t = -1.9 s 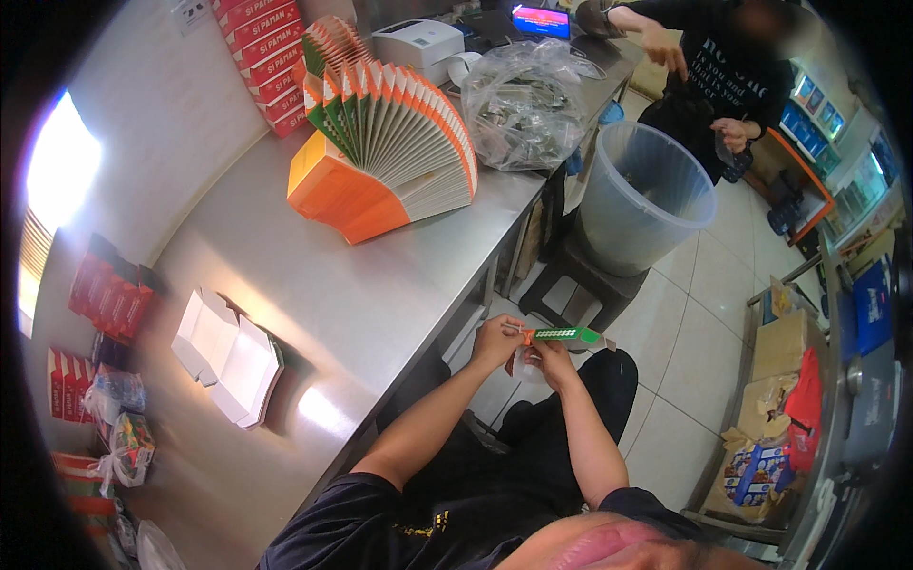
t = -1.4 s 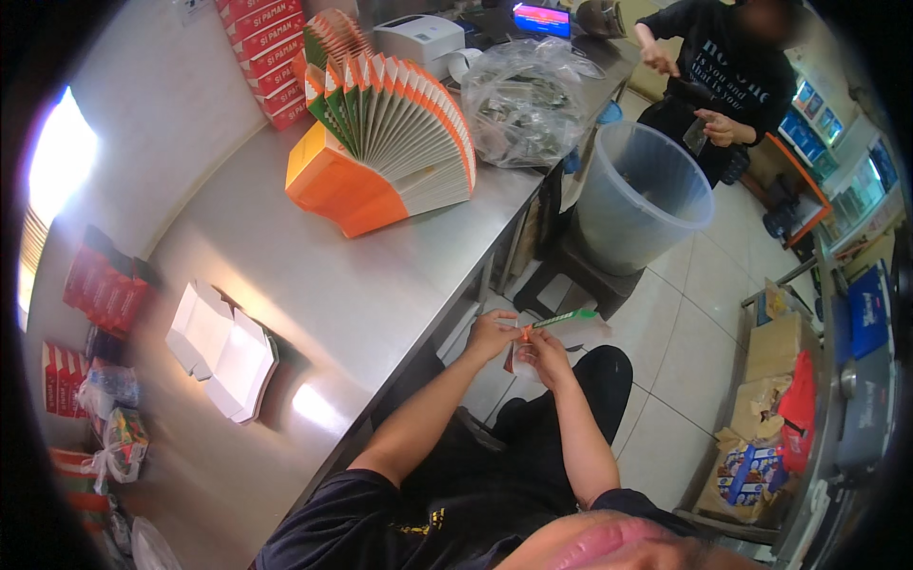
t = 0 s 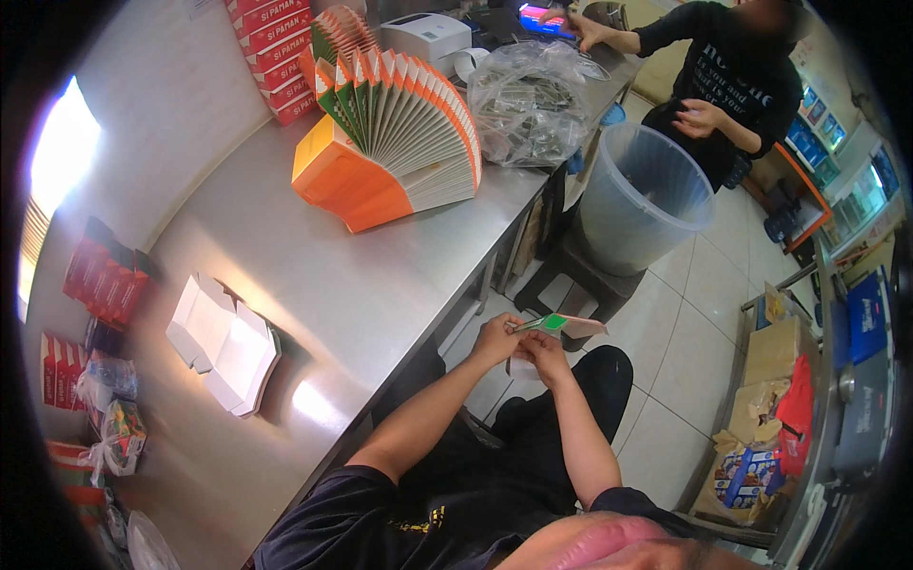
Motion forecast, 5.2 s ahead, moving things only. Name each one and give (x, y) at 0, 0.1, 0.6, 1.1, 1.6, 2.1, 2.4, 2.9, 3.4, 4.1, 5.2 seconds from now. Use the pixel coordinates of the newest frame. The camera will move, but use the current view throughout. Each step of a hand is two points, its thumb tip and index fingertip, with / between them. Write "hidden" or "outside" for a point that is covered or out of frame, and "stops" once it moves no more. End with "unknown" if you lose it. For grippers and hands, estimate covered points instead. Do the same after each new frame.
orange, green and white paper food box: (546, 335) (545, 335) (531, 337) (516, 335) (505, 351) (511, 330) (500, 341) (498, 346) (490, 341) (523, 348) (534, 350)
left hand: (523, 332)/(520, 323) (523, 330)/(519, 323) (499, 336)/(500, 332) (518, 314)/(502, 294) (515, 308)/(512, 306) (524, 318)/(525, 317) (529, 322)/(529, 320) (527, 320)/(528, 316) (524, 321)/(524, 315) (522, 310)/(522, 300) (526, 313)/(525, 300)
right hand: (523, 339)/(518, 336) (522, 337)/(517, 334) (547, 325)/(558, 318) (544, 327)/(554, 315) (529, 327)/(536, 320) (539, 321)/(544, 322) (540, 322)/(538, 325) (538, 321)/(536, 323) (531, 322)/(534, 325) (560, 317)/(564, 323) (534, 318)/(527, 317)

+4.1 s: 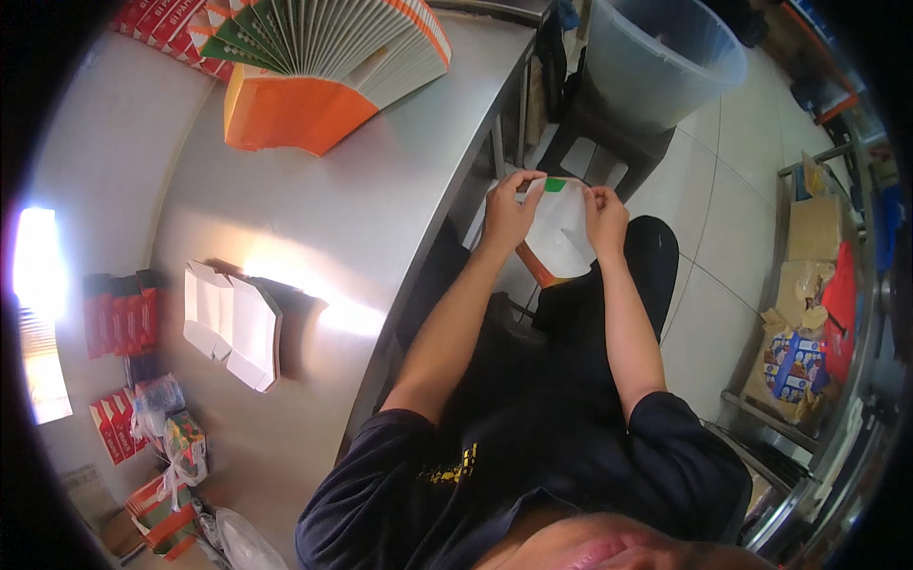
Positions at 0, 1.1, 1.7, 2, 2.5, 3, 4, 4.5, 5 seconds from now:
orange, green and white paper food box: (552, 231) (565, 233) (563, 226) (561, 236) (549, 246) (548, 261) (541, 216) (528, 199) (524, 210)
left hand: (542, 189)/(540, 178) (547, 192)/(544, 177) (559, 201)/(547, 190) (556, 199)/(546, 187) (533, 197)/(521, 170) (541, 200)/(538, 197) (528, 190)/(520, 197) (536, 193)/(537, 190) (517, 183)/(527, 178)
right hand: (588, 191)/(593, 196) (558, 196)/(550, 195) (555, 203)/(549, 198) (553, 200)/(549, 196) (578, 191)/(575, 185) (556, 200)/(543, 211) (549, 206)/(542, 214) (550, 223)/(547, 189) (554, 227)/(557, 182)

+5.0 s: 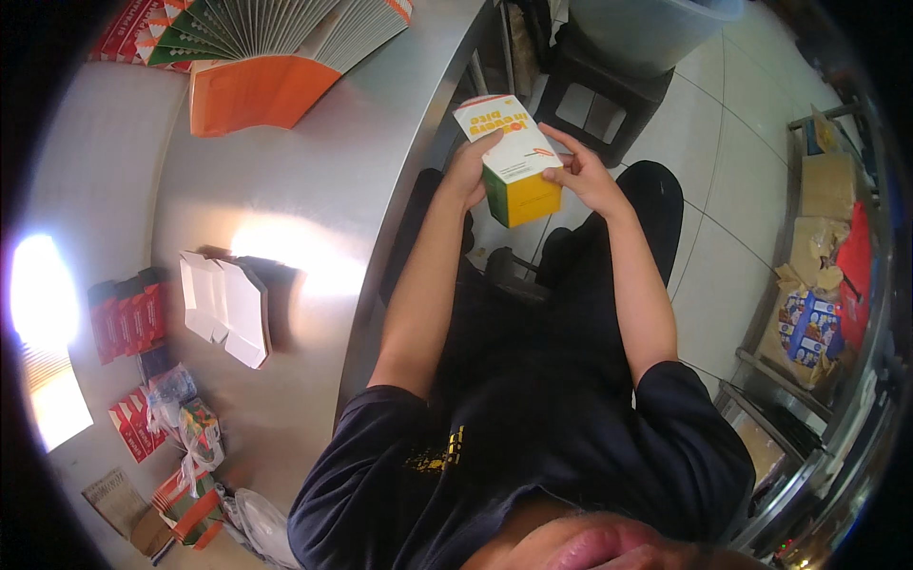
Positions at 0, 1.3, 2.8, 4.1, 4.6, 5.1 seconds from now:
orange, green and white paper food box: (511, 157) (468, 210) (197, 39) (229, 13) (275, 12) (290, 9)
left hand: (500, 130)/(512, 125) (503, 222)/(433, 150) (212, 32)/(199, 19) outside (340, 28)/outside outside
right hand: (543, 173)/(544, 126) (561, 189)/(545, 162) (493, 187)/(488, 174) (488, 195)/(486, 182) (486, 203)/(488, 190) (492, 201)/(491, 190)

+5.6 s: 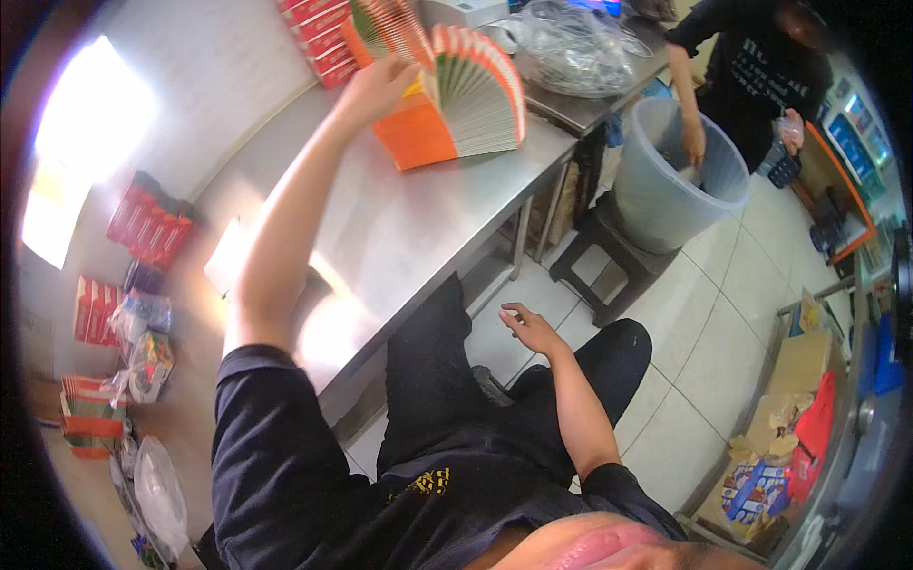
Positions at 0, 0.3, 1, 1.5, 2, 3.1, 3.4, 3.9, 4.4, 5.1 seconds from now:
orange, green and white paper food box: (231, 262) (231, 262) (231, 262) (231, 262) (231, 262) (264, 264) (261, 265) (265, 263) (256, 248) (199, 236)
left hand: (421, 71)/(409, 68) (288, 244)/(277, 214) (298, 306)/(282, 270) (285, 302)/(282, 278) (294, 310)/(284, 274) (281, 300)/(276, 301) (286, 299)/(282, 292) (280, 289)/(277, 289) (212, 259)/(202, 247) (180, 253)/(176, 246)

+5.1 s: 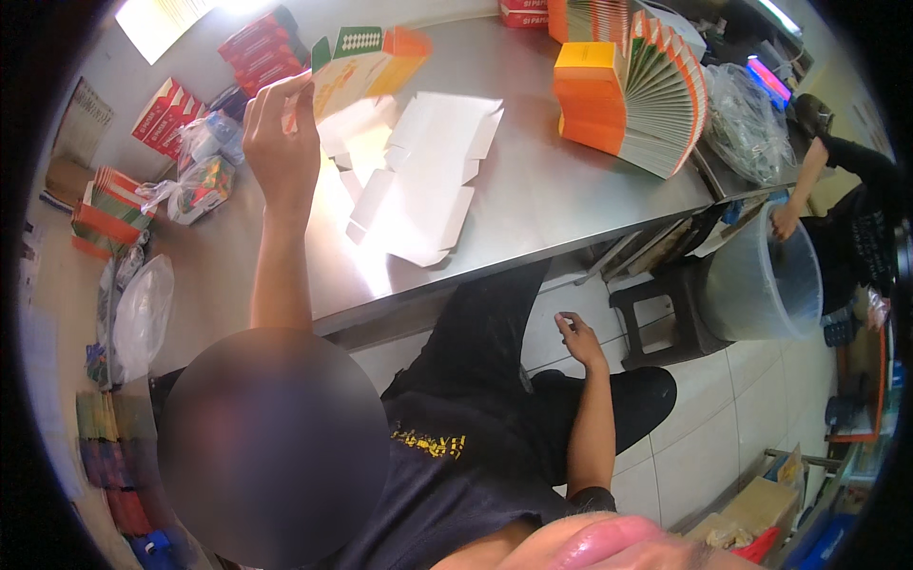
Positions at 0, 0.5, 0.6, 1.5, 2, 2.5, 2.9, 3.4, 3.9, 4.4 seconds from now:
orange, green and white paper food box: (357, 74) (638, 324) (644, 336) (587, 329) (594, 322) (597, 324) (595, 322) (586, 308) (601, 314) (606, 323)
left hand: (317, 83)/(317, 74) (568, 382)/(589, 393) (566, 388)/(583, 399) (631, 294)/(629, 293) (630, 313)/(629, 311) (627, 315)/(625, 313) (624, 317)/(623, 316) (625, 314)/(625, 309) (623, 273)/(624, 261) (630, 299)/(635, 296)
right hand: (558, 314)/(563, 313) (699, 362)/(670, 318) (695, 348)/(682, 326) (637, 313)/(638, 317) (640, 318)/(633, 314) (638, 317)/(633, 318) (632, 319)/(630, 320) (627, 316)/(623, 321) (646, 326)/(641, 332) (647, 320)/(646, 316)

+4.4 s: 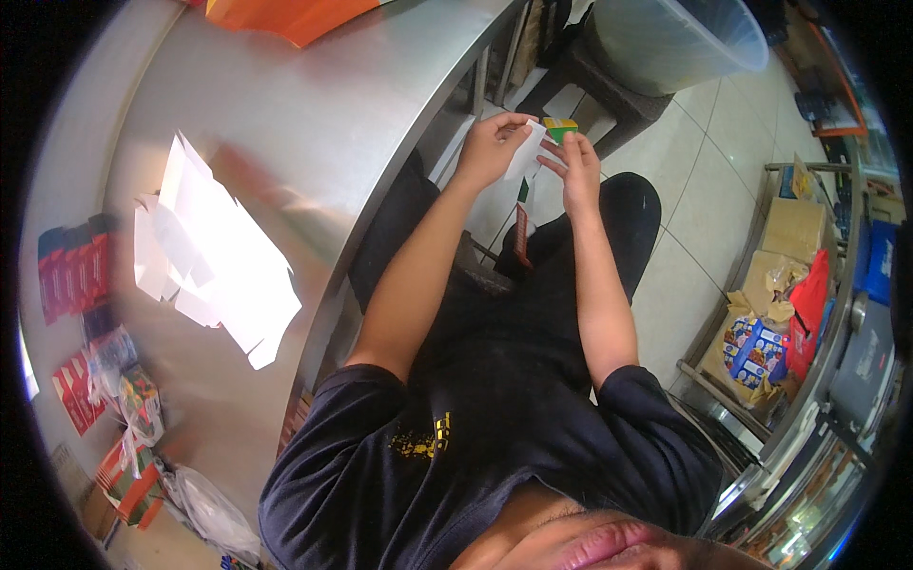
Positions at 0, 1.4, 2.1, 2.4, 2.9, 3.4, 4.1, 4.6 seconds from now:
orange, green and white paper food box: (522, 171) (524, 181) (530, 165) (569, 123) (550, 116) (504, 144) (496, 153) (502, 143)
left hand: (529, 129)/(533, 120) (541, 144)/(535, 128) (522, 133)/(520, 118) (507, 141)/(502, 115) (529, 140)/(502, 109) (523, 129)/(520, 129) (531, 145)/(533, 147) (531, 153)/(530, 150)
right hand: (565, 135)/(562, 130) (547, 145)/(544, 138) (530, 147)/(530, 147) (526, 144)/(510, 156) (563, 158)/(576, 137) (539, 150)/(547, 144) (545, 144)/(540, 154) (535, 150)/(538, 159)

